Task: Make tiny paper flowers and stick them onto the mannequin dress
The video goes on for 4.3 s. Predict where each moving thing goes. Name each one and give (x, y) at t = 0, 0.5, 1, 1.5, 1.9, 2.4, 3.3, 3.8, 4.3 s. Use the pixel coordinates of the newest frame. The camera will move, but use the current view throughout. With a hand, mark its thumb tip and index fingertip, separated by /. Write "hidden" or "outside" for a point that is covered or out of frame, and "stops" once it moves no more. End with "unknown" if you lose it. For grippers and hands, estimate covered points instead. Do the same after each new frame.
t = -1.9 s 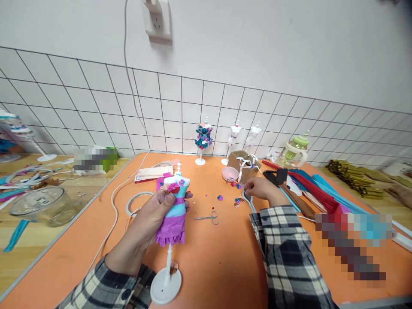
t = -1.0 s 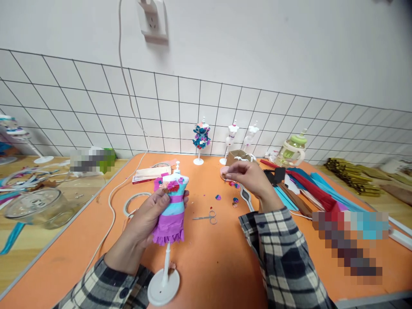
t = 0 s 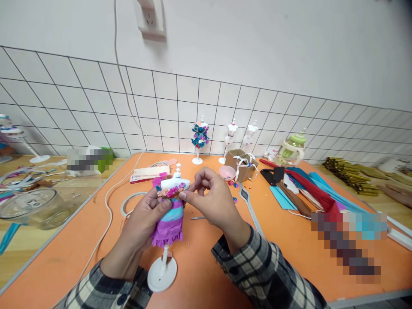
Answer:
mini mannequin in purple and blue striped dress: (169, 218) (166, 224) (164, 229) (161, 225) (165, 222) (169, 228) (162, 211) (163, 213) (169, 219)
peach and brown paper flower: (178, 195) (175, 202) (176, 207) (168, 197) (172, 195) (176, 202) (159, 188) (164, 188) (173, 191)
teal paper flower: (235, 185) (235, 185) (235, 185) (235, 185) hidden hidden (236, 183) (240, 178) (207, 182)
left hand: (174, 202)/(175, 193) (174, 206)/(172, 196) (177, 207)/(174, 200) (171, 202)/(172, 198) (175, 199)/(172, 196) (184, 207)/(178, 202) (162, 194)/(164, 193) (167, 192)/(167, 194) (177, 196)/(177, 195)
right hand: (173, 195)/(196, 186) (168, 206)/(193, 179) (188, 193)/(177, 194) (253, 158)/(243, 165) (227, 167)/(231, 149) (177, 207)/(194, 160) (236, 183)/(236, 184) (240, 175)/(240, 175) (206, 184)/(206, 174)

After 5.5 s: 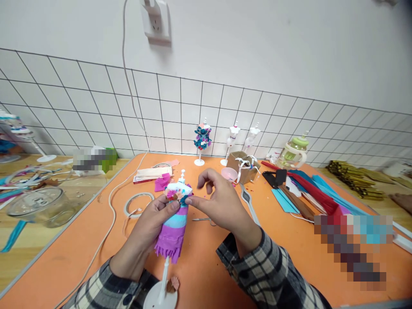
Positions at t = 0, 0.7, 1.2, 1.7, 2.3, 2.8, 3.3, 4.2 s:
mini mannequin in purple and blue striped dress: (173, 226) (184, 221) (177, 231) (173, 221) stops
teal paper flower: (184, 200) (184, 197) (174, 202) (168, 191) stops
left hand: (184, 203)/(183, 198) (176, 204)/(186, 207) (182, 207)/(188, 214) (177, 199)/(182, 201) (173, 198)/(180, 201) stops
right hand: (186, 200)/(195, 187) (188, 197)/(193, 170) (176, 203)/(189, 183) (237, 193)/(237, 191) (232, 190)/(234, 186) (236, 195)/(239, 192) (234, 199)/(236, 196) (231, 200)/(234, 198)

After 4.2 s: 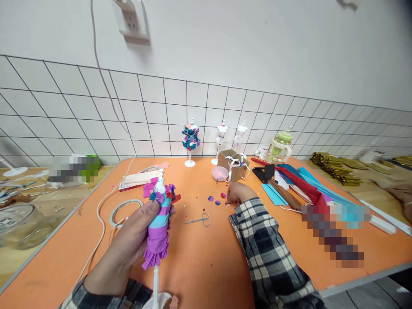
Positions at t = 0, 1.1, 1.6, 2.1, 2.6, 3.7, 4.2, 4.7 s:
mini mannequin in purple and blue striped dress: (158, 227) (165, 233) (164, 240) (161, 238) (161, 237) (146, 220) (164, 201) (165, 203)
teal paper flower: (153, 196) (159, 203) (161, 210) (151, 206) (151, 204) (142, 191) hidden hidden
purple and pink paper flower: (227, 202) (165, 204) (167, 212) (157, 210) (158, 207) hidden hidden hidden
left hand: (162, 205)/(168, 207) (166, 209)/(172, 213) (169, 216)/(176, 221) (158, 214)/(173, 213) (161, 212)/(167, 219) (123, 202)/(160, 192) (151, 193)/(148, 163) (161, 190)/(147, 164)
right hand: (224, 199)/(227, 197) (171, 201)/(172, 198) (171, 206)/(175, 172) (165, 206)/(161, 206) (166, 205)/(169, 210) (145, 282)/(143, 278) (172, 232)/(167, 236) (173, 229)/(168, 234)

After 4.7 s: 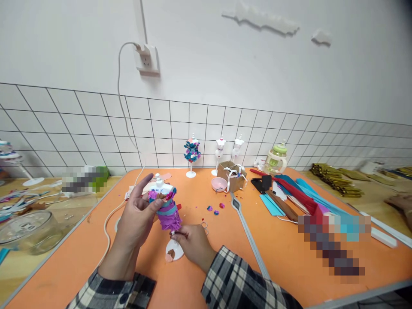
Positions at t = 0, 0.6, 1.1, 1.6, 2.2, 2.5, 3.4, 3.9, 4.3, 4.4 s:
mini mannequin in purple and blue striped dress: (167, 211) (167, 212) (162, 211) (176, 201) (175, 204) (175, 202) (172, 208) stops
left hand: (164, 198)/(153, 175) (166, 203)/(157, 175) (152, 191)/(151, 181) (154, 197)/(165, 185) (177, 207)/(177, 197) (169, 204)/(174, 195) (170, 206)/(172, 195) (161, 206)/(167, 199) (158, 203)/(166, 200) (158, 202)/(165, 199)
right hand: (173, 237)/(169, 242) (172, 238)/(168, 240) (171, 238)/(168, 241) (177, 227)/(171, 231) (173, 235)/(169, 235) (177, 233)/(176, 230) (174, 238)/(168, 239) (176, 234)/(178, 231) stops

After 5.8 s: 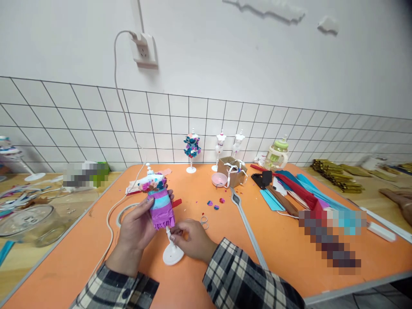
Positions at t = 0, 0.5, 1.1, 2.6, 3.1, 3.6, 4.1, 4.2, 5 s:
mini mannequin in purple and blue striped dress: (161, 206) (163, 205) (166, 203) (156, 217) (158, 224) (156, 229) stops
teal paper flower: hidden hidden hidden (148, 197) (156, 205) (154, 208) (153, 212) (155, 211) (161, 211)
left hand: (154, 197)/(161, 189) (154, 194)/(161, 193) (155, 194)/(162, 193) (155, 205)/(163, 203) (160, 216)/(166, 210) (157, 219)/(162, 217) (157, 220)/(162, 216) (160, 219)/(164, 216) (164, 220)/(168, 213)
right hand: (171, 240)/(167, 237) (170, 237)/(170, 235) (167, 241)/(173, 236) (174, 238)/(186, 244) (161, 201)/(161, 197) (166, 207)/(160, 211) (163, 212)/(158, 216) (162, 209)/(160, 213) (163, 200)/(165, 201)

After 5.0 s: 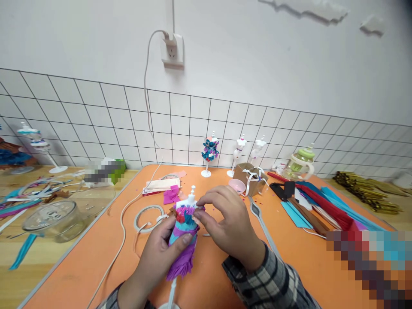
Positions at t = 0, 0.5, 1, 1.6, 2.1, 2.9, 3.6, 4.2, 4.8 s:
mini mannequin in purple and blue striped dress: (183, 240) (180, 237) (179, 241) (174, 242) (166, 234) (175, 237) (187, 230) (190, 234) (189, 235)
teal paper flower: (188, 219) (173, 216) (169, 213) (167, 208) hidden hidden hidden hidden hidden
left hand: (193, 231)/(193, 221) (182, 229)/(188, 226) (174, 228)/(185, 223) (174, 220)/(185, 225) (166, 213)/(177, 214) (174, 214)/(187, 222) (184, 218)/(191, 216) (191, 223)/(193, 216) (188, 223)/(196, 219)
right hand: (195, 209)/(197, 209) (203, 207)/(203, 193) (191, 216)/(191, 196) (189, 213)/(189, 214) (210, 199)/(205, 199) (194, 210)/(193, 212) (212, 196)/(204, 193) (197, 206)/(191, 208) (208, 198)/(203, 198)

